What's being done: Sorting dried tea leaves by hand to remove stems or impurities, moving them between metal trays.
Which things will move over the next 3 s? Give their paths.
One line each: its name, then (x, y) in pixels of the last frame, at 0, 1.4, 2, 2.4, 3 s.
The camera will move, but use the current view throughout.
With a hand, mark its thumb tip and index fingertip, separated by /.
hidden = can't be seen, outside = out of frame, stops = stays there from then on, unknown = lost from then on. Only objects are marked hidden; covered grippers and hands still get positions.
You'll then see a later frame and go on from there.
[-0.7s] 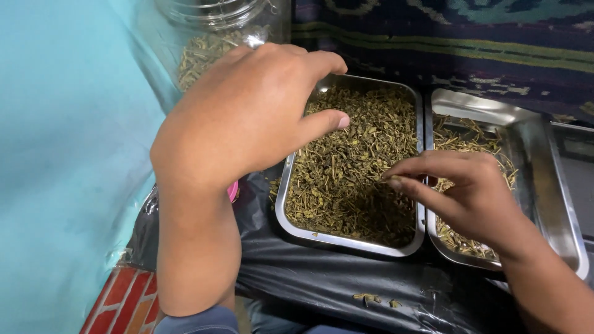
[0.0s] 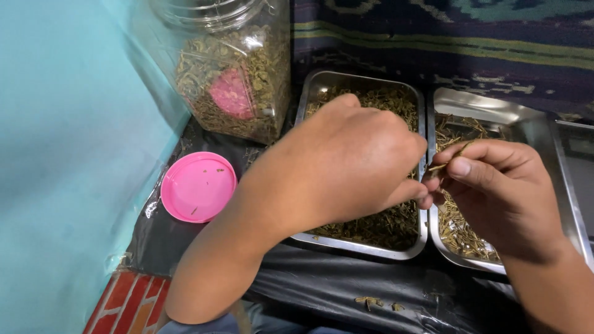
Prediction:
dried tea sprig with stem: (445, 161) (445, 156) (432, 165) (433, 170) hidden
left hand: (426, 189)/(381, 178) (411, 153)/(381, 168) (419, 171)/(380, 171) stops
right hand: (456, 167)/(448, 167) (434, 168)/(422, 168) (422, 180)/(413, 188) (425, 179)/(419, 192) (422, 181)/(420, 204)

